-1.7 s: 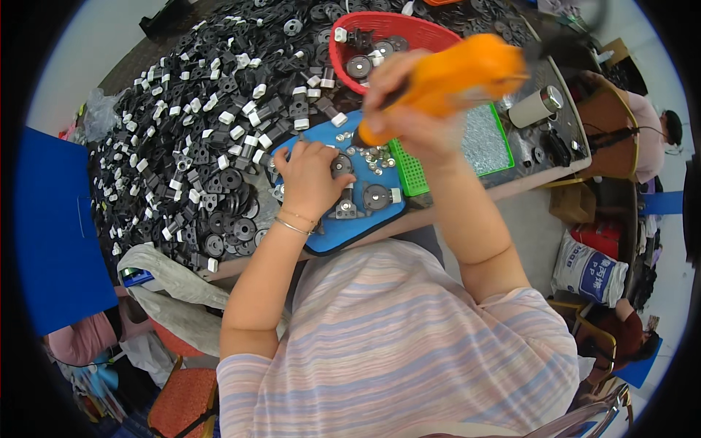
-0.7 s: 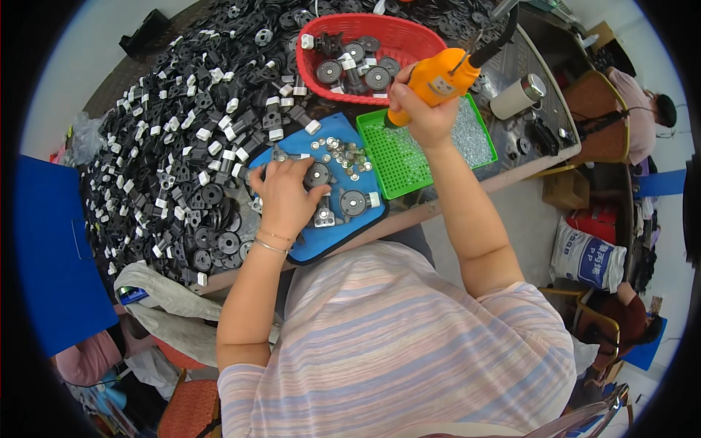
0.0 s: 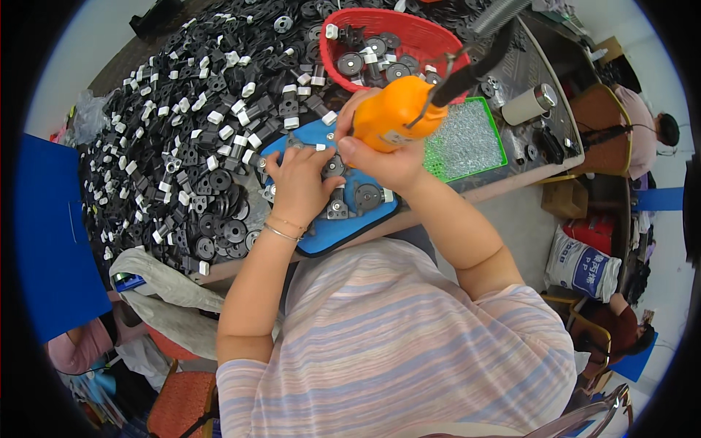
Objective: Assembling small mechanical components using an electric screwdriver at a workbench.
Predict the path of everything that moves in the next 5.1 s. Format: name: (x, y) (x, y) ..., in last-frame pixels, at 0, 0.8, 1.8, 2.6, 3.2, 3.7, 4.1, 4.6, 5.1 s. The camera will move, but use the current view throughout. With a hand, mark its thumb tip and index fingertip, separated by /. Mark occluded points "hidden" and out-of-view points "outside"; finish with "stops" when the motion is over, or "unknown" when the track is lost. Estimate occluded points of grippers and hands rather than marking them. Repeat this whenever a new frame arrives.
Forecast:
orange electric screwdriver: (394, 114) (467, 105) (473, 99) (484, 97) (366, 115) (365, 103) (473, 129) (463, 135) (468, 144)
left hand: (338, 182)/(331, 152) (336, 181)/(333, 151) (336, 181)/(331, 152) (336, 181)/(331, 152) (336, 175)/(329, 154) (337, 176)/(328, 153) (295, 222)/(280, 199) (265, 255)/(250, 229) (267, 247)/(252, 230)
right hand: (339, 141)/(349, 117) (428, 130)/(423, 101) (434, 99)/(445, 84) (447, 98)/(454, 81) (314, 155)/(320, 123) (315, 153)/(318, 119) (449, 147)/(445, 115) (437, 154)/(435, 121) (436, 163)/(438, 132)

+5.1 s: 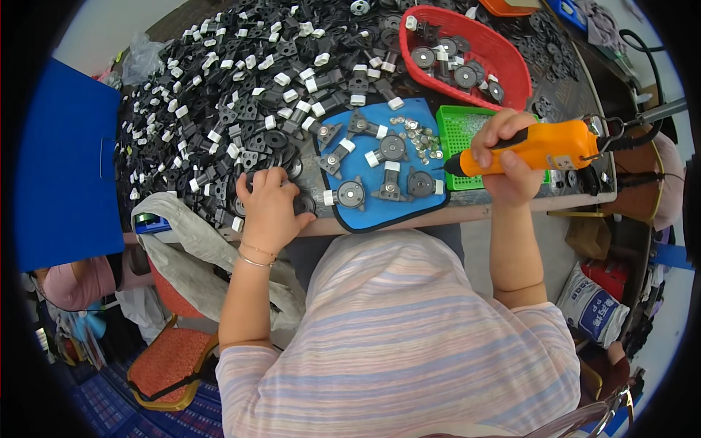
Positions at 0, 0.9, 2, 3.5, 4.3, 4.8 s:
orange electric screwdriver: (531, 148) (527, 146) (540, 118) (386, 106) (550, 133) (544, 127)
dark gray plastic disc: (302, 204) (331, 161) (323, 168) (340, 167) stops
left hand: (307, 217)/(296, 196) (343, 176)/(325, 145) (331, 181)/(315, 157) (350, 184)/(336, 158) (340, 184)/(331, 155) (339, 183)/(331, 154)
right hand: (501, 159)/(506, 132) (495, 159)/(499, 132) (507, 107)/(519, 95) (331, 141)/(341, 116) (517, 123)/(527, 111) (510, 120)/(520, 108)

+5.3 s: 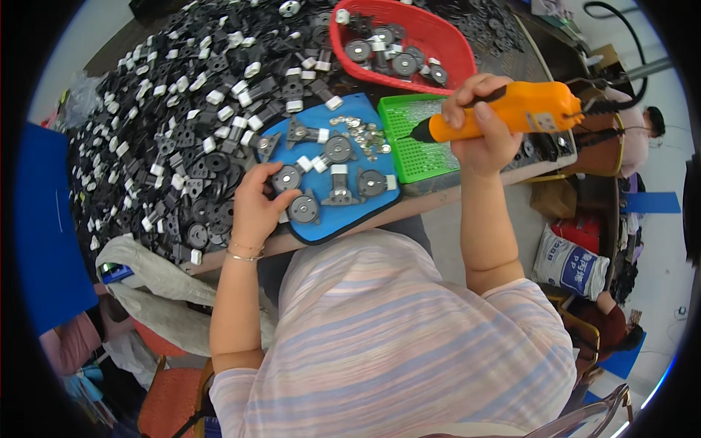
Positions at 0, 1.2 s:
orange electric screwdriver: (509, 111) (309, 122)
right hand: (470, 110)/(480, 90) (258, 175)/(255, 147)

